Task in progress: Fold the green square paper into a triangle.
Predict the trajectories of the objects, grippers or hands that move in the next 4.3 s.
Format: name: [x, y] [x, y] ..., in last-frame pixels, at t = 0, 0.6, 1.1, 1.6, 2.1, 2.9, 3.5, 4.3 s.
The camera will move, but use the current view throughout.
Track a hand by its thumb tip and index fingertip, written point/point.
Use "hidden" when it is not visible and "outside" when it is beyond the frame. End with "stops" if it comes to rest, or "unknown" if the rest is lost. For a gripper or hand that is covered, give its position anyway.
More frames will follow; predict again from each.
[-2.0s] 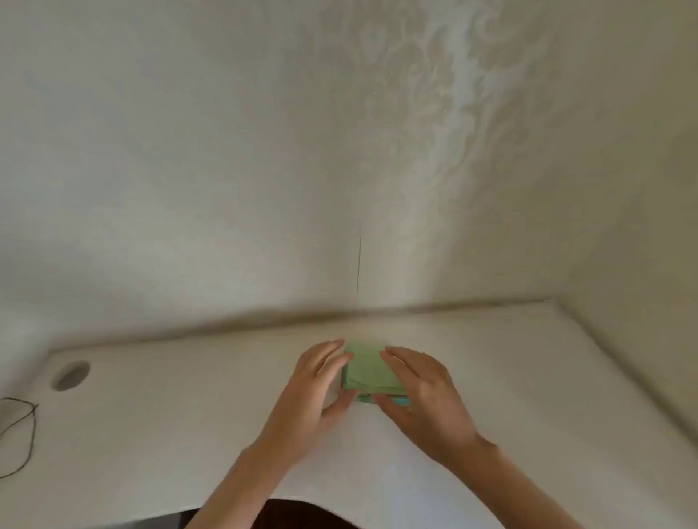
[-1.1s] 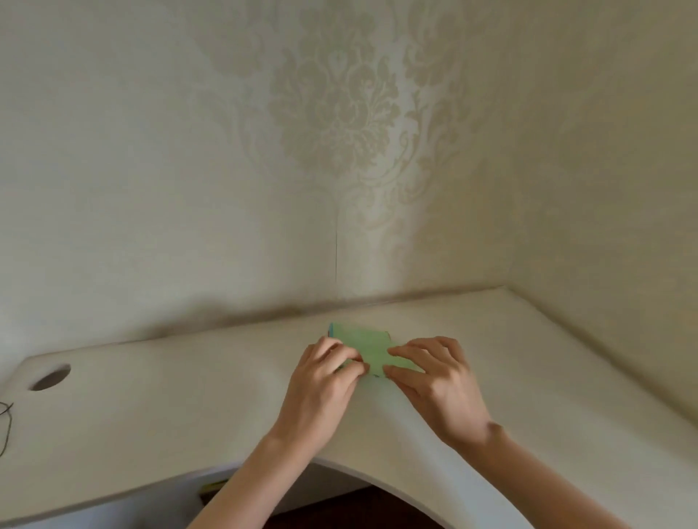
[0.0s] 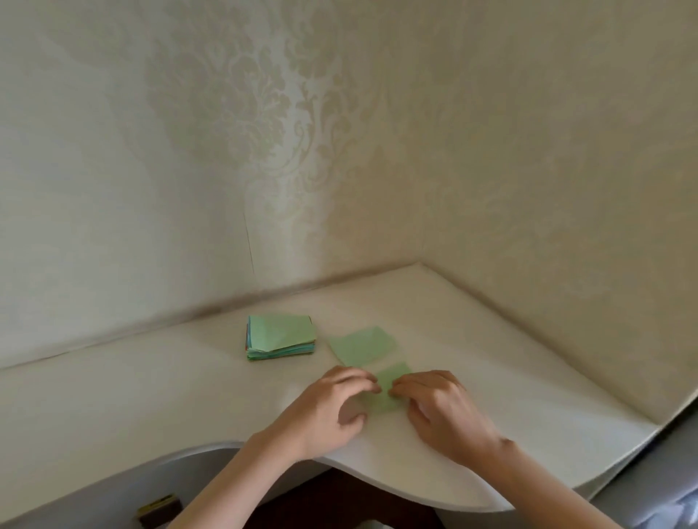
green square paper: [386, 389] [388, 384] [383, 385] [378, 385] [382, 385] [382, 385] [362, 405] [338, 387]
left hand: [366, 411]/[382, 388] [375, 395]/[375, 377] [355, 400]/[373, 376] [353, 395]/[360, 391] [370, 393]/[370, 388] [362, 387]/[369, 378] [381, 419]/[370, 384] [342, 388]/[327, 378]
right hand: [418, 409]/[393, 396] [378, 396]/[384, 389] [377, 391]/[380, 389] [375, 400]/[381, 393] [384, 407]/[389, 401] [390, 400]/[392, 374] [411, 412]/[376, 375] [344, 386]/[357, 391]

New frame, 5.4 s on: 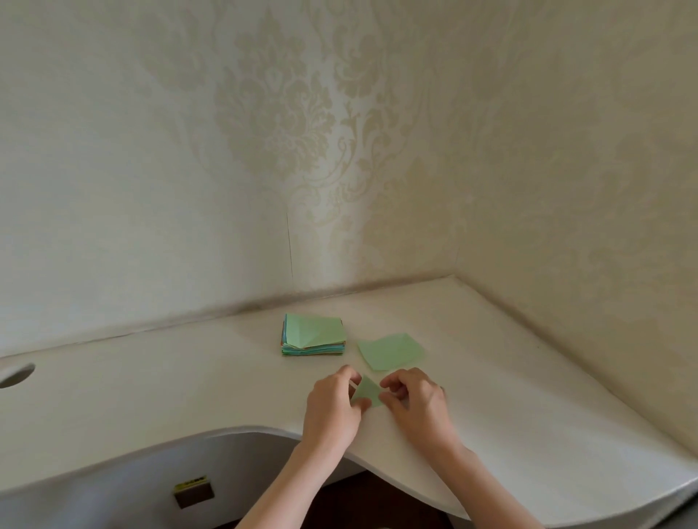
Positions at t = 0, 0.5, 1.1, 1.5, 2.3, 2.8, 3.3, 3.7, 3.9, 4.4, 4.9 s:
green square paper: [368, 392] [250, 356] [245, 338] [238, 334] stops
green square paper: [390, 352] [382, 349] [325, 370] [331, 368] [324, 373] [326, 377] [332, 376] [333, 377] [334, 379] [338, 382] [305, 383]
left hand: [368, 391]/[362, 379] [236, 352]/[242, 347] [244, 333]/[241, 327] [318, 388]/[321, 381] [297, 389]/[318, 372] [304, 384]/[318, 379] [320, 379]/[318, 370] [328, 376]/[319, 363] [316, 379]/[317, 370] [356, 398]/[336, 369] [305, 393]/[299, 396]
right hand: [381, 395]/[381, 386] [373, 366]/[371, 358] [317, 397]/[317, 400] [321, 390]/[319, 388] [323, 388]/[329, 384] [332, 388]/[337, 384] [332, 392]/[341, 393] [338, 390]/[345, 378] [344, 394]/[348, 373] [383, 390]/[353, 361] [322, 385]/[319, 378]

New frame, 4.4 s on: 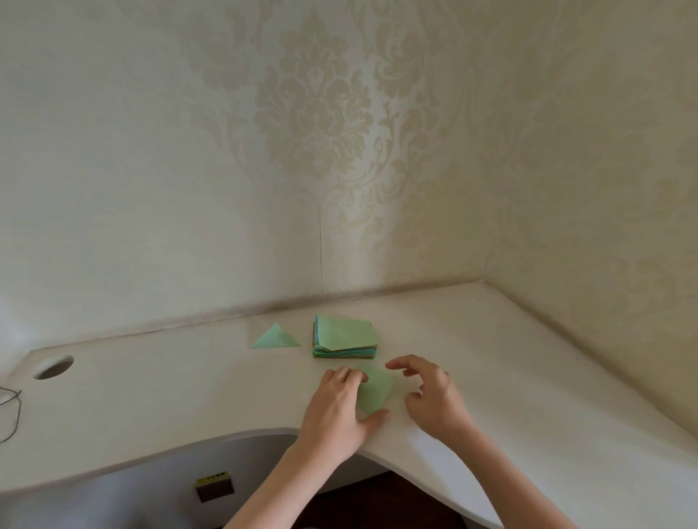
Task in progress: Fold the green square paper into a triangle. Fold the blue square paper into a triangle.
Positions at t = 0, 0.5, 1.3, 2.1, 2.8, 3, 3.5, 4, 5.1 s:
green square paper: [374, 387] [342, 387] [339, 383] [339, 385] [286, 346] [283, 338] [272, 326] stops
green square paper: [346, 333] [346, 333] [346, 333] [346, 333] [346, 333] [341, 329] [347, 325] [342, 327] [361, 374]
left hand: [392, 404]/[369, 374] [340, 397]/[333, 399] [329, 383]/[320, 371] [335, 381]/[328, 366] [277, 342]/[275, 338] [271, 337]/[271, 330] [331, 336]/[329, 317] [332, 338]/[333, 334] [356, 396]/[353, 387]
right hand: [418, 397]/[386, 366] [356, 390]/[352, 382] [338, 392]/[349, 377] [351, 392]/[357, 380] [335, 370]/[337, 342] [343, 360]/[341, 340] [342, 346]/[341, 337] [349, 337]/[347, 335] [356, 395]/[360, 390]

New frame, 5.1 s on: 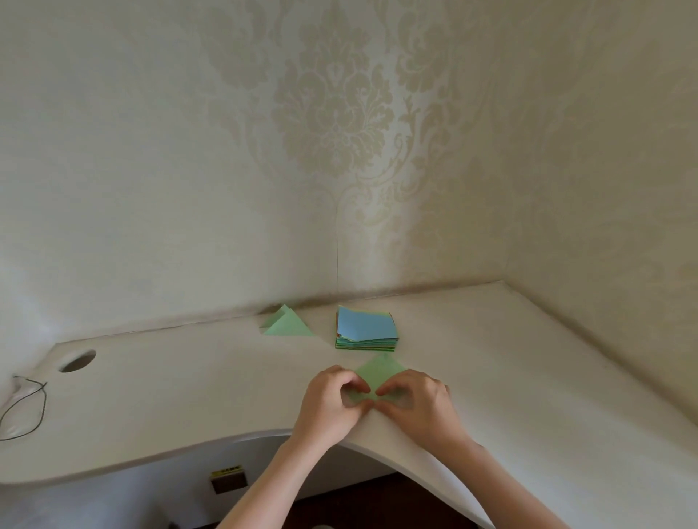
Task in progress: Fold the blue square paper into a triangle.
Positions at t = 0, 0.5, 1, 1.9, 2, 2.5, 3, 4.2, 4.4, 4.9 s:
green square paper: [377, 376] [376, 378] [376, 380] [380, 377] [380, 377] [381, 382] [384, 394] [364, 385] stops
left hand: [372, 398]/[369, 389] [358, 397]/[367, 388] [354, 392]/[362, 385] [379, 386]/[370, 368] [374, 386]/[368, 368] [357, 379]/[369, 365] [396, 416]/[379, 380] [344, 381]/[340, 372] [334, 386]/[337, 378] [362, 380]/[355, 364]
right hand: [372, 398]/[376, 392] [373, 391]/[373, 389] [376, 394]/[379, 398] [377, 390]/[391, 397] [377, 394]/[392, 396] [385, 402]/[392, 383] [435, 402]/[392, 367] [369, 381]/[388, 366] [380, 378]/[394, 371] [383, 380]/[392, 373]

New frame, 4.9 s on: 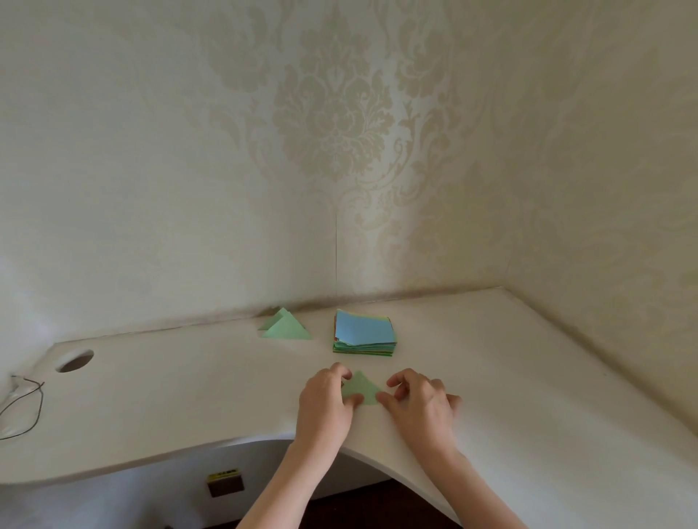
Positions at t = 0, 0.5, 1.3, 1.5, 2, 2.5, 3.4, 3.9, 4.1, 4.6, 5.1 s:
green square paper: [361, 389] [290, 344] [299, 334] [290, 333] stops
blue square paper: [363, 329] [363, 329] [354, 332] [356, 353] [383, 378] [382, 383] [380, 386] [384, 385] [383, 385] [385, 388] [392, 392]
left hand: [359, 386]/[352, 369] [273, 344]/[275, 339] [301, 330]/[297, 322] [347, 366]/[346, 347] [369, 394]/[367, 393] [369, 393]/[368, 379] [360, 397]/[369, 398] [374, 389]/[371, 373] [379, 388]/[369, 367] [359, 384]/[365, 375] [405, 406]/[387, 382]
right hand: [380, 385]/[389, 379] [355, 358]/[358, 328] [355, 347]/[355, 344] [360, 356]/[361, 354] [376, 400]/[374, 398] [373, 397]/[375, 378] [381, 401]/[384, 392] [387, 398]/[395, 404] [386, 396]/[399, 403] [392, 404]/[399, 384] [432, 400]/[408, 371]

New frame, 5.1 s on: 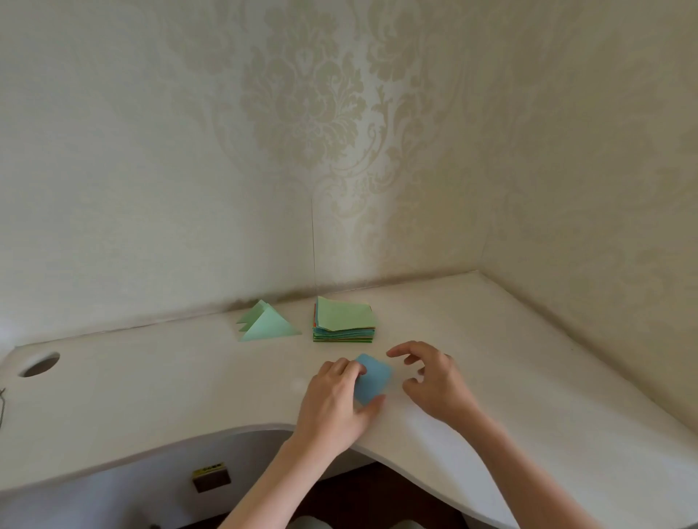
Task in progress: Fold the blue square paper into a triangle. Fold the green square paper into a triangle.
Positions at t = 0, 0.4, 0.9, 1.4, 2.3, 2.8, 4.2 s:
blue square paper: [372, 377] [346, 377] [340, 370] [336, 377] [288, 348] [279, 336] [275, 334]
green square paper: [345, 315] [345, 315] [345, 315] [345, 315] [345, 315] [341, 317] [366, 371]
left hand: [385, 389]/[366, 367] [344, 386]/[342, 387] [338, 368]/[328, 359] [318, 382]/[320, 373] [277, 345]/[280, 336] [268, 335]/[263, 324] [361, 387]/[357, 375]
right hand: [411, 382]/[387, 356] [367, 383]/[352, 364] [338, 371]/[349, 361] [355, 380]/[360, 369] [344, 332]/[343, 311] [343, 340]/[340, 337] [358, 398]/[363, 367]

